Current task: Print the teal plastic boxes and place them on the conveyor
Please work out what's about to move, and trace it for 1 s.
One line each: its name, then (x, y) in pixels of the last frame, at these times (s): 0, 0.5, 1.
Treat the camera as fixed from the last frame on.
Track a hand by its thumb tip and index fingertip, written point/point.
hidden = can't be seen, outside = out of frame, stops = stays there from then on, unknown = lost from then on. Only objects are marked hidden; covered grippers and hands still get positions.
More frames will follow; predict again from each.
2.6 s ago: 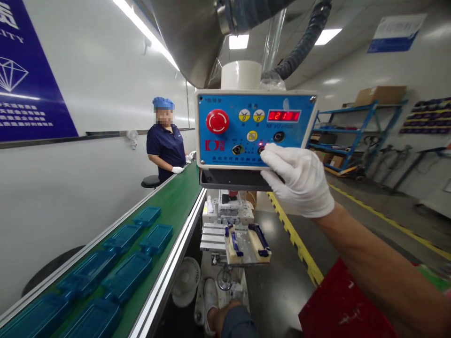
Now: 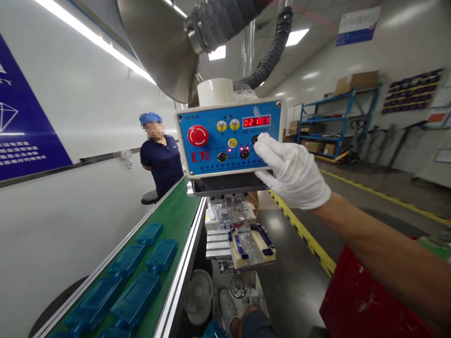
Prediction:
teal plastic box: hidden (219, 295) (255, 240)
right hand: (259, 169)/(250, 145) (274, 178)/(270, 148) (309, 224)/(315, 199)

